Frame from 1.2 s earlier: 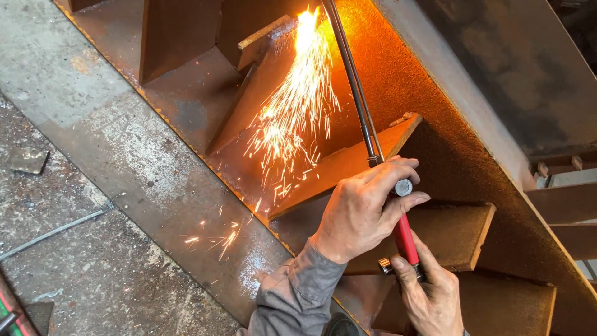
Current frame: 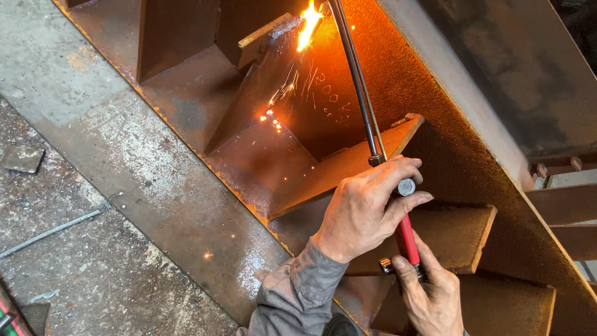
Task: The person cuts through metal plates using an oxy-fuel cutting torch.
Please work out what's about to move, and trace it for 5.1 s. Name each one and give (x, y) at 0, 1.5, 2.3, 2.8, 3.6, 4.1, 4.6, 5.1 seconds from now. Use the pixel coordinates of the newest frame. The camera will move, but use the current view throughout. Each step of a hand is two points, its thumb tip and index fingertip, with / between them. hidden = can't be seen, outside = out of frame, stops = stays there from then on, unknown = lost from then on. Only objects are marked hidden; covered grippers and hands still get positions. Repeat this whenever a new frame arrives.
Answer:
left hand: (427, 200)/(412, 179) (423, 200)/(419, 167) (422, 199)/(420, 165) (423, 200)/(419, 171) (426, 199)/(415, 176) stops

